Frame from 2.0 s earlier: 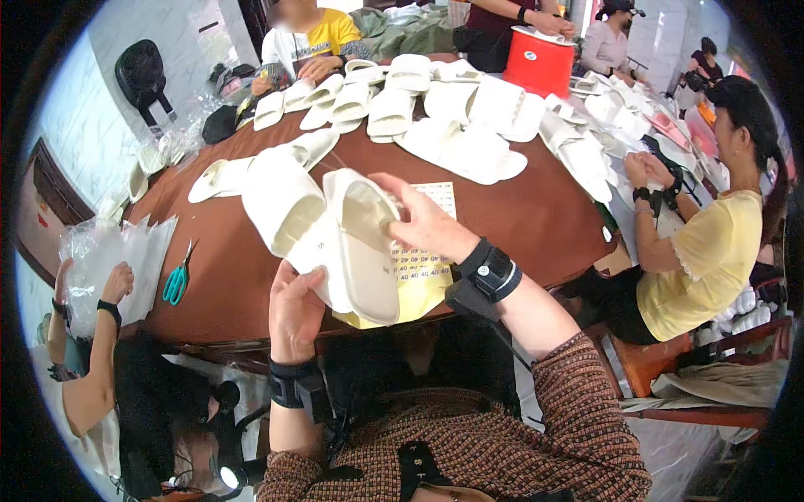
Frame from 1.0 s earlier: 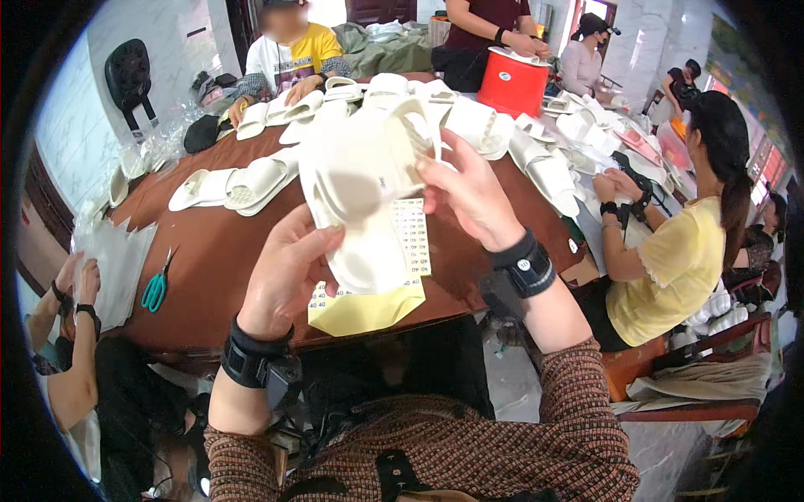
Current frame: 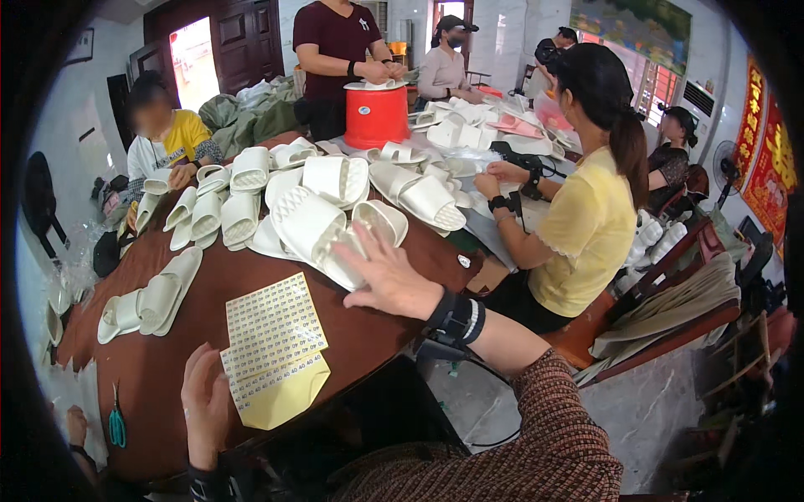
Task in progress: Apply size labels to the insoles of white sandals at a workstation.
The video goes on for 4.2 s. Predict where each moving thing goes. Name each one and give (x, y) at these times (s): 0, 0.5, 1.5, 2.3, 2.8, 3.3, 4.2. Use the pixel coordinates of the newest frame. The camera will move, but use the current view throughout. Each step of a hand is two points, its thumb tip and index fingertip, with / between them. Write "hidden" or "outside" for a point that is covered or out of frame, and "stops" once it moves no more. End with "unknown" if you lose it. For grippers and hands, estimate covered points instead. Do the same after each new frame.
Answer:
white slide sandal: (319, 236) (317, 213) (346, 168) (342, 167) (352, 183) stops
left hand: (223, 381)/(219, 355) (231, 403)/(227, 385) (233, 399)/(230, 383) (177, 376)/(168, 355) (134, 330)/(144, 333) (139, 317)/(149, 314) (141, 337)/(142, 331)
right hand: (352, 300)/(339, 242) (343, 272)/(319, 249) (360, 215)/(340, 197) (356, 219)/(344, 193) (323, 272)/(310, 244) (338, 288)/(323, 262) (341, 296)/(328, 272)

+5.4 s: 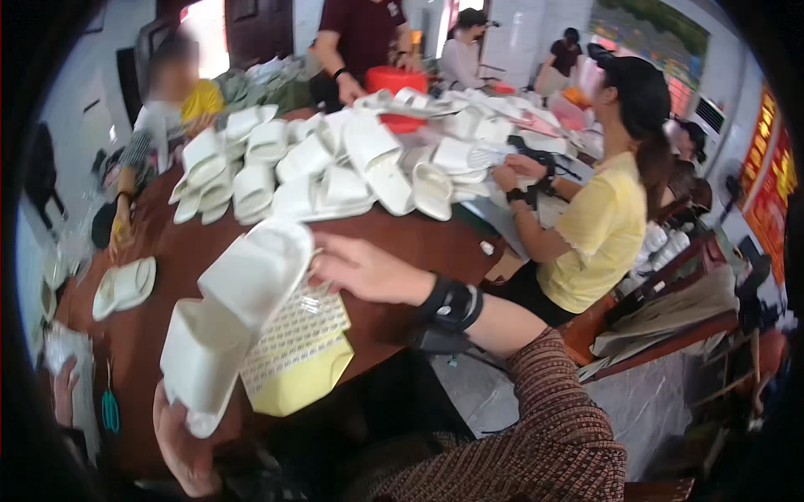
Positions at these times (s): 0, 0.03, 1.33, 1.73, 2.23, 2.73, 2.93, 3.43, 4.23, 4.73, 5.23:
white slide sandal: (203, 355) (208, 358) (239, 356) (261, 349) (278, 347) (272, 343) (258, 337) (277, 328) (288, 324) stops
white slide sandal: (258, 276) (264, 276) (294, 254) (295, 261) (276, 277) (233, 264) (201, 273) (198, 308) (226, 331) stops
left hand: (178, 407)/(182, 377) (182, 402)/(186, 371) (242, 417)/(255, 397) (225, 367)/(227, 351) (252, 312)/(255, 290) (214, 311)/(236, 295) (192, 314)/(223, 291) (206, 323)/(235, 302) (249, 378)/(244, 360) (287, 370)/(282, 350) (300, 368)/(290, 348)
right hand: (312, 262)/(300, 248) (318, 258)/(304, 246) (351, 239)/(336, 230) (350, 247)/(336, 240) (325, 268)/(314, 261) (314, 245)/(304, 231) (313, 272)/(302, 255) (283, 264)/(272, 263) (300, 294)/(292, 289) (293, 308)/(279, 305) (298, 308)/(274, 306)

